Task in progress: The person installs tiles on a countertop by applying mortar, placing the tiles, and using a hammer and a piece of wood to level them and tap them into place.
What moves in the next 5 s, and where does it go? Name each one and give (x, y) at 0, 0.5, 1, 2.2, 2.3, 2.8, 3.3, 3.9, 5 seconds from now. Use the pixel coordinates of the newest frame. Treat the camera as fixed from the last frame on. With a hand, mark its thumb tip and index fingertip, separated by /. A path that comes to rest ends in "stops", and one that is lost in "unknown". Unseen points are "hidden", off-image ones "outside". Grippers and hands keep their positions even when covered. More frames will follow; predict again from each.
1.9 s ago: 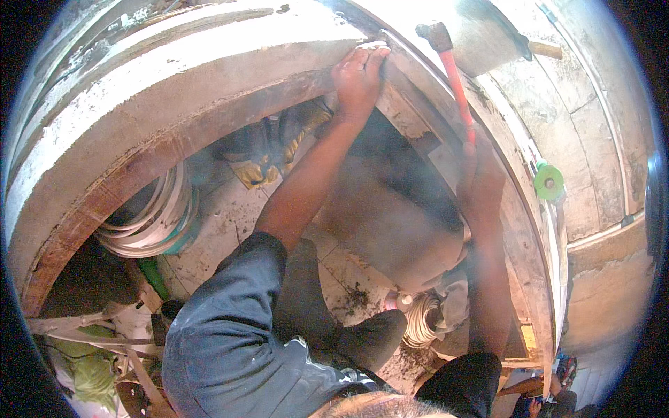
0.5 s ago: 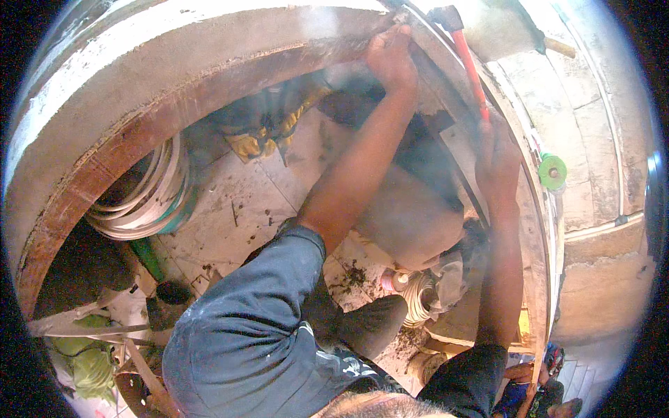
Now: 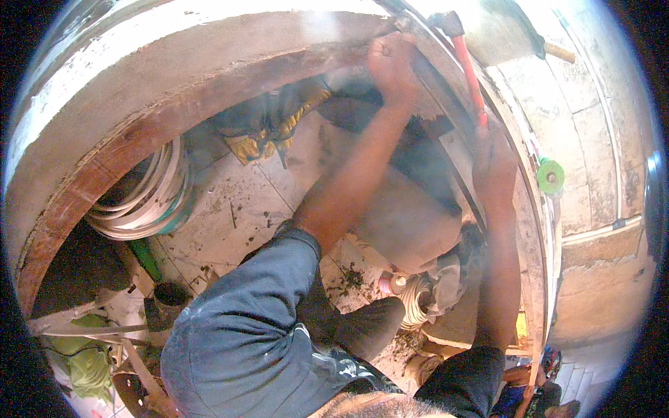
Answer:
red-handled claw hammer: (470, 76) (451, 78) (424, 76) (396, 104) (442, 78) (440, 75) (446, 74) (544, 256) (477, 321)
left hand: (404, 38)/(395, 39) (409, 36)/(403, 40) (407, 39)/(406, 37) (413, 38)/(405, 40) (414, 38)/(408, 39) (411, 36)/(408, 39) (412, 45)/(410, 45) (389, 37)/(383, 33) (487, 69)/(484, 65)
right hand: (481, 128)/(484, 117) (472, 132)/(477, 112) (486, 140)/(470, 102) (479, 146)/(455, 115) (492, 138)/(473, 106) (475, 144)/(469, 111) (494, 139)/(488, 107) (523, 279)/(517, 272) (455, 327)/(460, 322)

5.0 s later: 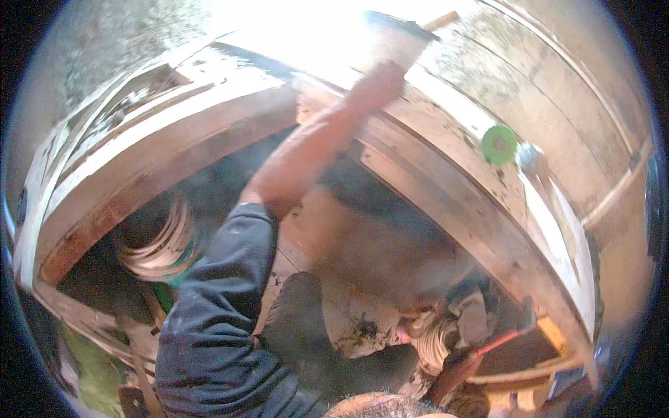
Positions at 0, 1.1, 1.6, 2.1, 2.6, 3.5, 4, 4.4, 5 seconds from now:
red-handled claw hammer: (495, 343) (491, 383) (537, 364) (547, 361) (548, 370) (535, 370) (549, 357) stops
left hand: (399, 83)/(398, 80) (453, 107)/(466, 92) (539, 285)/(568, 270) (539, 280)/(565, 270) (543, 292)/(564, 279) (544, 291)/(568, 278) (539, 284)/(567, 278) stops
right hand: (468, 354)/(477, 348) (476, 388)/(475, 382) (531, 369)/(529, 357) (540, 363)/(540, 356) (546, 366)/(543, 354) (542, 374)/(539, 369) (556, 359)/(553, 359) stops

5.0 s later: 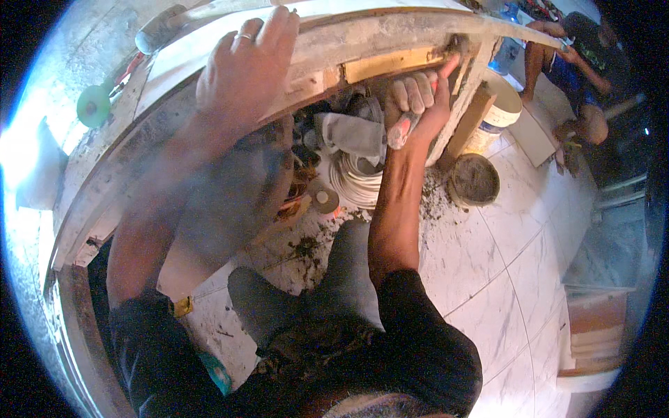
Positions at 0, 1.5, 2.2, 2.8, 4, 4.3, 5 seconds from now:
red-handled claw hammer: (434, 84) (449, 76) (462, 74) (455, 83) outside outside outside
rubber mallet with wooden handle: (193, 15) (193, 15) (193, 15) (193, 15) (193, 15) (193, 15) (205, 28)
left hand: (279, 61)/(291, 15) (318, 60)/(322, 35) (231, 232)/(227, 218) (166, 119)/(157, 80) (182, 121)/(173, 96) (183, 138)/(179, 110) (207, 153)/(205, 135)
right hand: (451, 76)/(444, 81) (421, 81)/(427, 79) (416, 89)/(434, 79) (424, 83)/(427, 83) outside outside (251, 38)/(263, 25)

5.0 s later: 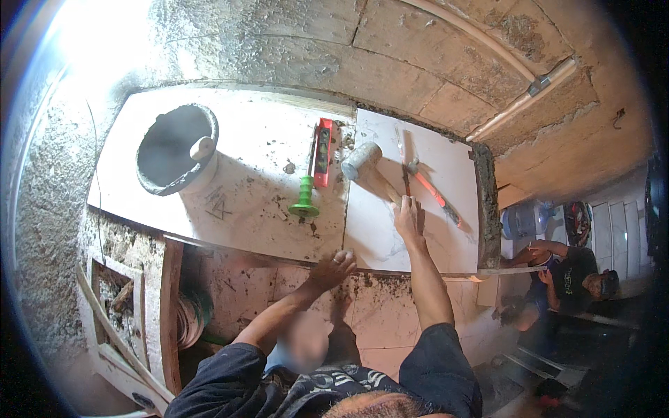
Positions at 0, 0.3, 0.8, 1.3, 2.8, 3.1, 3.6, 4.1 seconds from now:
rubber mallet with wooden handle: (380, 184) (391, 165) (390, 134) (385, 129) (385, 177) (373, 180) (367, 185) (367, 185)
left hand: (346, 269)/(349, 261) (342, 268)/(346, 259) (341, 268)/(345, 258) (338, 266)/(344, 257) (344, 266)/(346, 259) (337, 264)/(342, 253) (336, 264)/(337, 253) (303, 261)/(301, 244)
right hand: (393, 205)/(404, 199) (398, 186)/(407, 183) (388, 152)/(394, 149) (386, 140)/(390, 139) (385, 196)/(381, 201) (366, 196)/(361, 206) (444, 269)/(445, 263) (467, 274)/(473, 269)

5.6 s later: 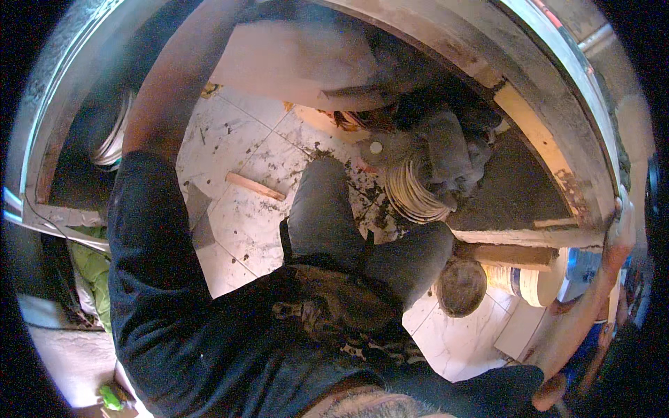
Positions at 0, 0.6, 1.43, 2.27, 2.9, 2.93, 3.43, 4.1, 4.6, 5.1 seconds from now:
left hand: outside outside outside (548, 103)/(578, 86) (547, 104)/(580, 91) (547, 104)/(580, 91) (556, 107)/(584, 97) (503, 94)/(503, 77) outside outside
right hand: (622, 206)/(623, 190) (624, 214)/(626, 200) (594, 205)/(624, 196) (603, 267)/(617, 265) (628, 250)/(630, 256) (626, 251)/(630, 258) (634, 227)/(640, 236) unknown

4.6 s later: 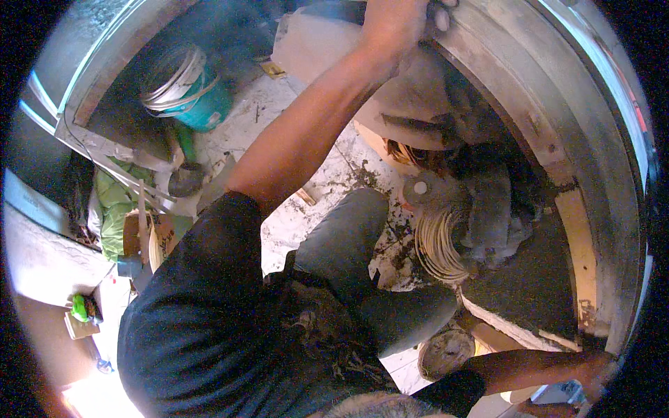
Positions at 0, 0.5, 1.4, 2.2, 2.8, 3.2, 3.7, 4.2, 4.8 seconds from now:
red-handled claw hammer: hidden hidden (638, 120) (638, 120) (633, 126) hidden (602, 331) (598, 376) (545, 367)
left hand: outside outside (537, 18)/(520, 5) unknown

